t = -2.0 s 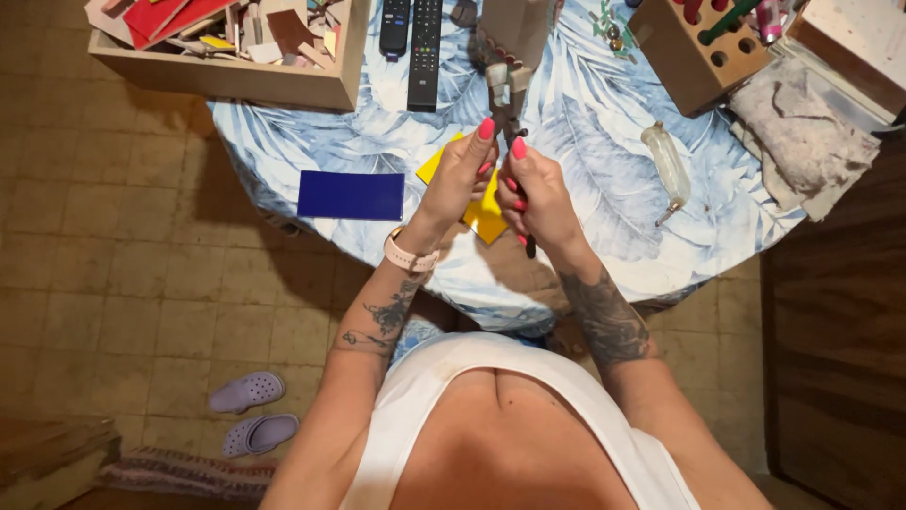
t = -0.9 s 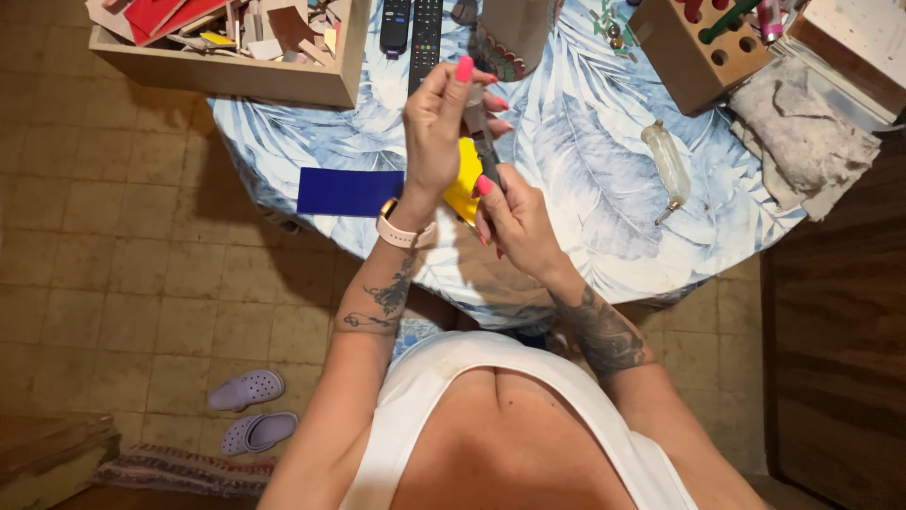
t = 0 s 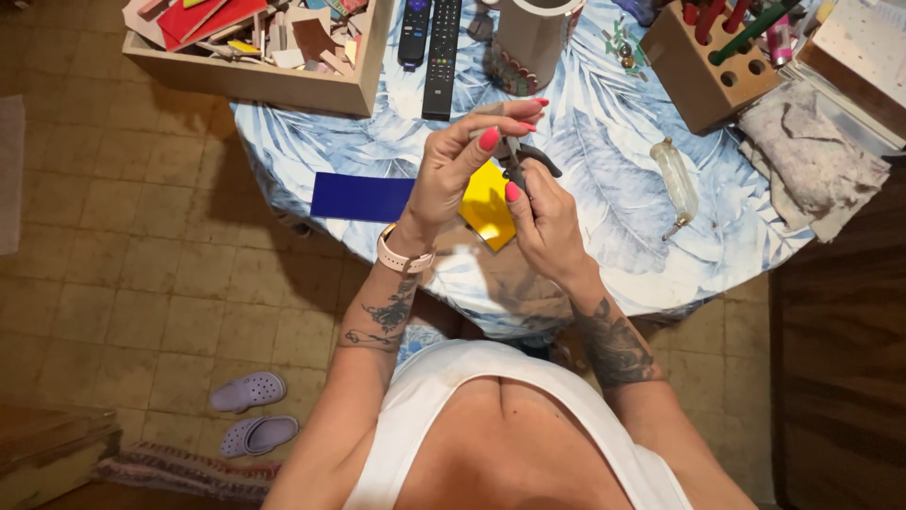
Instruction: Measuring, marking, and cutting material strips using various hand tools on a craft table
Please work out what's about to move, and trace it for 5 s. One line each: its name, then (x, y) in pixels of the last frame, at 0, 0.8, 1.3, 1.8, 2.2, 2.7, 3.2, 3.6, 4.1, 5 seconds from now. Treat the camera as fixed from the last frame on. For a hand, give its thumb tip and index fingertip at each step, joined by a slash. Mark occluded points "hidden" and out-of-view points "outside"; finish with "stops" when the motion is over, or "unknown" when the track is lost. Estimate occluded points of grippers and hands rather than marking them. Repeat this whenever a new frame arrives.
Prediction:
black-handled pliers: (517, 167) (513, 183) (508, 197) (504, 193) (509, 198) (503, 188) (510, 177) stops
left hand: (496, 136)/(524, 130) (486, 124)/(508, 103) (492, 118)/(507, 132) (471, 114)/(493, 123) (443, 125)/(513, 146) (507, 177)/(530, 175) (504, 136)/(523, 139) (511, 158)/(530, 148) (510, 153)/(513, 141) (500, 153)/(485, 114)
right hand: (513, 188)/(514, 195) (511, 187)/(502, 210) (494, 214)/(511, 220) (494, 220)/(496, 213) (506, 233)/(489, 206) (528, 227)/(502, 227) (538, 216)/(508, 218) (540, 216)/(504, 204) (517, 213)/(501, 205) (508, 216)/(504, 204)

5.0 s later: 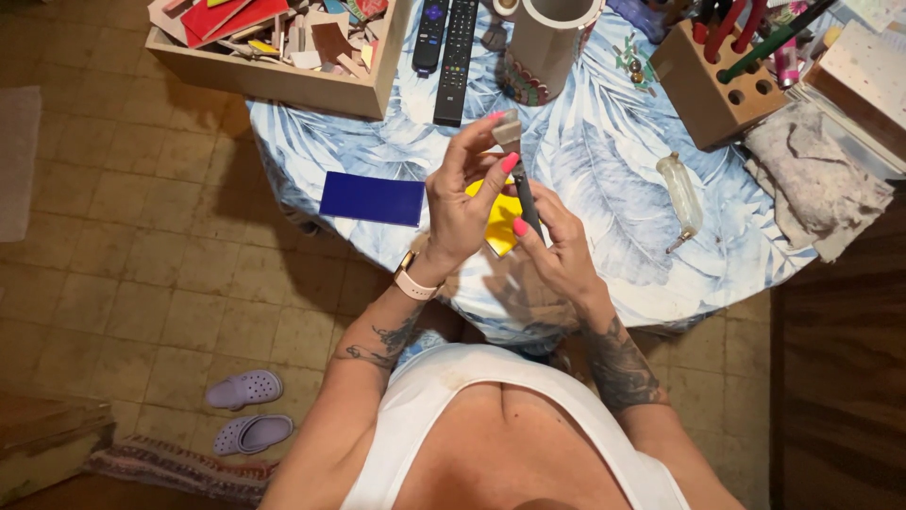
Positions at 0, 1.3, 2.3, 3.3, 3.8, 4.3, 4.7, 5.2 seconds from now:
black-handled pliers: (521, 184) (520, 189) (548, 205) (549, 200) (556, 204) (543, 207) (530, 202) (530, 203)
yellow glass sheet: (498, 214) (498, 214) (493, 200) (502, 194) (465, 98) (463, 83) stops
left hand: (510, 160)/(497, 122) (516, 161)/(513, 154) (492, 145)/(459, 146) (509, 202)/(511, 145) (408, 74)/(458, 50) (388, 61)/(452, 41) (399, 60)/(465, 50) (405, 67)/(464, 48)
right hand: (515, 222)/(511, 210) (516, 229)/(515, 219) (550, 226)/(540, 232) (552, 225)/(535, 226) (565, 236)/(545, 218) (554, 234)/(532, 220) (543, 234)/(536, 231) (543, 235)/(536, 229)

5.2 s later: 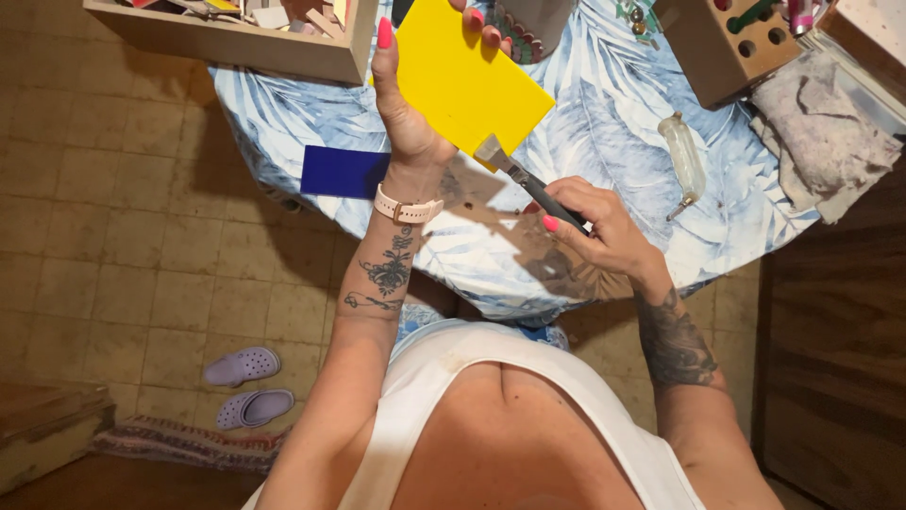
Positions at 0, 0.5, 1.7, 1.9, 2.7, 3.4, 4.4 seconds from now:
left hand: (387, 38)/(455, 13) (391, 43)/(458, 13) (392, 36)/(464, 7) (398, 38)/(465, 8) (339, 57)/outside (396, 47)/(454, 26) (395, 44)/(452, 27)
right hand: (545, 219)/(537, 212) (544, 220)/(533, 211) (544, 222)/(536, 218) (545, 222)/(534, 218) (564, 208)/(558, 202) stops

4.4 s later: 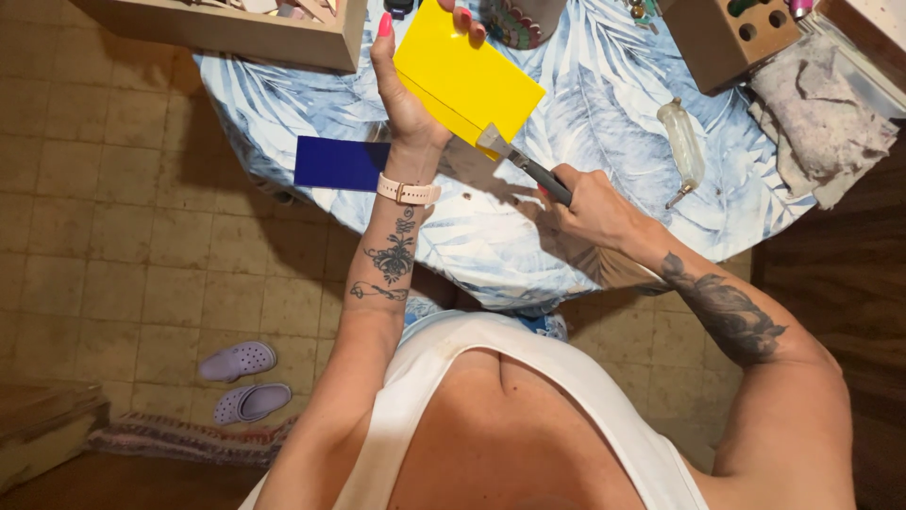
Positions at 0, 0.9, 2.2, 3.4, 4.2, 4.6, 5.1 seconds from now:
black-handled pliers: (531, 167) (605, 186) (616, 79) stops
yellow glass sheet: (470, 74) (487, 83) (526, 122) (465, 146) (299, 93) (275, 84) (275, 84)
narrow yellow glass strip: hidden hidden (499, 168) (503, 186) (469, 140) (484, 148) (461, 152)
dark blue glass rectangle: (345, 163) (345, 163) (345, 163) (345, 163) (345, 163) (352, 161) (316, 107)
left hand: (385, 34)/(445, 15) (401, 34)/(467, 12) (450, 98)/(485, 81) (468, 185)/(455, 110) (330, 155)/(311, 92) (342, 211)/(341, 140) (301, 154)/(292, 89)
right hand: (555, 198)/(553, 196) (612, 206)/(593, 185) (564, 123)/(556, 110) (555, 142)/(541, 117) (562, 163)/(546, 157) (558, 169)/(546, 160) (560, 177)/(548, 166)

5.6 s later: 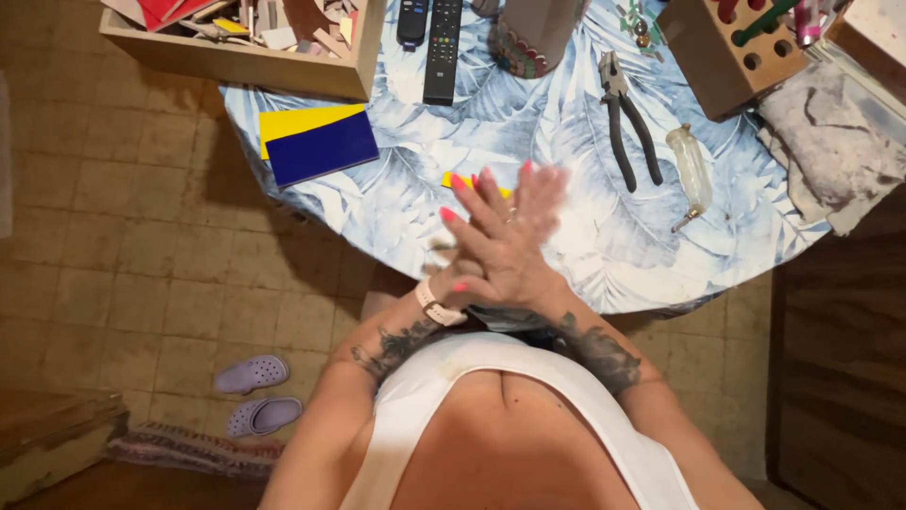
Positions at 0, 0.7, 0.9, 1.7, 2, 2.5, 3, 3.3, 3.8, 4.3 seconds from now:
narrow yellow glass strip: (478, 184) (478, 184) (478, 184) (478, 184) (478, 184) (478, 184) (505, 209) (507, 209) (522, 206) (522, 206)
left hand: (459, 240)/(473, 184) (439, 200)/(525, 162) (460, 202)/(515, 170) (478, 238)/(448, 182) (487, 246)/(466, 192) (495, 242)/(466, 185) (485, 236)/(459, 190) (482, 237)/(459, 194) (485, 235)/(464, 194) (488, 235)/(468, 193)
right hand: (469, 268)/(484, 182) (486, 222)/(515, 152) (485, 224)/(510, 154) (525, 222)/(526, 183) (535, 228)/(532, 194) (555, 212)/(566, 182) (567, 204)/(560, 201) (564, 208)/(555, 210) (560, 208)/(555, 209) (681, 181)/(694, 169)

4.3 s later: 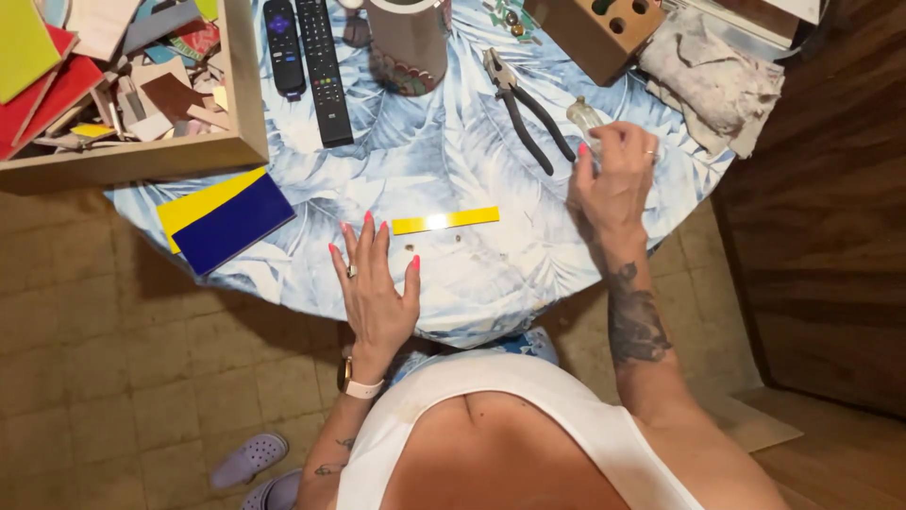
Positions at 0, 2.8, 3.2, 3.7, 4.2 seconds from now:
clear plastic ruler: hidden outside (444, 197) (487, 242) (479, 244)
left hand: (419, 260)/(386, 226) (394, 258)/(377, 221) (402, 239)/(370, 199) (383, 238)/(396, 240) (378, 245)/(390, 249)
right hand: (585, 152)/(592, 139) outside (468, 202)/(466, 200) (491, 156)/(496, 159) (546, 81)/(546, 87)

